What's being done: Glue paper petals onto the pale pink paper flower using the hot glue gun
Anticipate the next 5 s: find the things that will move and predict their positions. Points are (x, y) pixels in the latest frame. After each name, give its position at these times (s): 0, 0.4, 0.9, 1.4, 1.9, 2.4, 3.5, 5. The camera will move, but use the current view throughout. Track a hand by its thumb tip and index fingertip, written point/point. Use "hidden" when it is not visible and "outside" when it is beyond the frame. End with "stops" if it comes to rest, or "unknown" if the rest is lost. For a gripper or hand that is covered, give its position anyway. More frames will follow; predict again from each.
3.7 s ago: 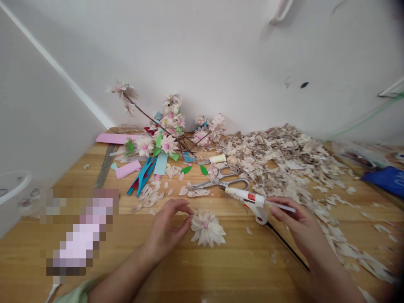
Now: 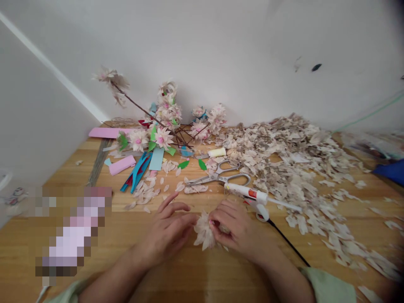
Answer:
pale pink paper flower: (206, 230) (206, 230) (207, 230) (207, 228) (208, 227) (208, 227) (206, 225) (208, 220)
left hand: (188, 222)/(198, 221) (190, 227)/(201, 224) (187, 231)/(203, 226) (190, 231)/(202, 226) (189, 231)/(203, 226) (190, 231)/(202, 225) (186, 223)/(199, 215) (161, 194)/(184, 190)
right hand: (212, 220)/(210, 228) (212, 220)/(209, 228) (212, 219)/(210, 226) (212, 215)/(211, 222) (212, 212)/(211, 218) (211, 214)/(210, 219) (211, 215)/(210, 222) (206, 216)/(201, 212)

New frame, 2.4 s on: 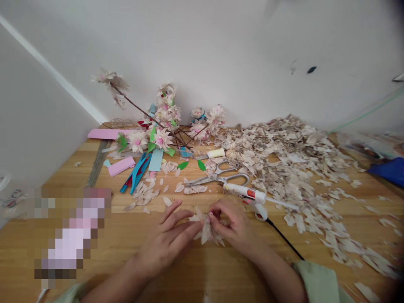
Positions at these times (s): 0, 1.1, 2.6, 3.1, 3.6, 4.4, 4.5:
pale pink paper flower: (208, 226) (206, 225) (208, 219) hidden hidden (210, 205) (211, 205)
left hand: (190, 231)/(202, 225) (186, 223)/(199, 215) (161, 194)/(183, 190) (152, 187)/(168, 182) (156, 189)/(171, 185) (164, 197)/(185, 195) (163, 196)/(183, 193)
right hand: (211, 213)/(210, 219) (211, 215)/(210, 222) (206, 216)/(201, 212) unknown

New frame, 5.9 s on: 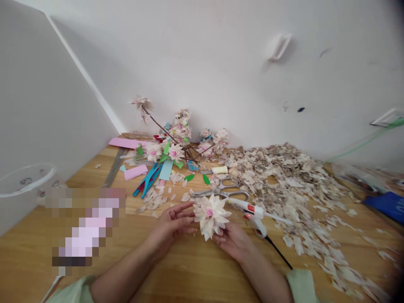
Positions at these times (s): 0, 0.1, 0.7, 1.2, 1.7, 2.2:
pale pink paper flower: (211, 216) (210, 217) (212, 219) (213, 223) (214, 227) (187, 228)
left hand: (195, 220)/(194, 203) (197, 220)/(195, 203) (171, 196)/(186, 200) (115, 180)/(143, 169) (187, 208)/(189, 205) (183, 206)/(196, 217)
right hand: (212, 222)/(217, 221) (211, 222)/(215, 221) (213, 218)/(217, 220) (215, 221)/(216, 218) (216, 223)/(214, 221) (198, 227)/(193, 226)

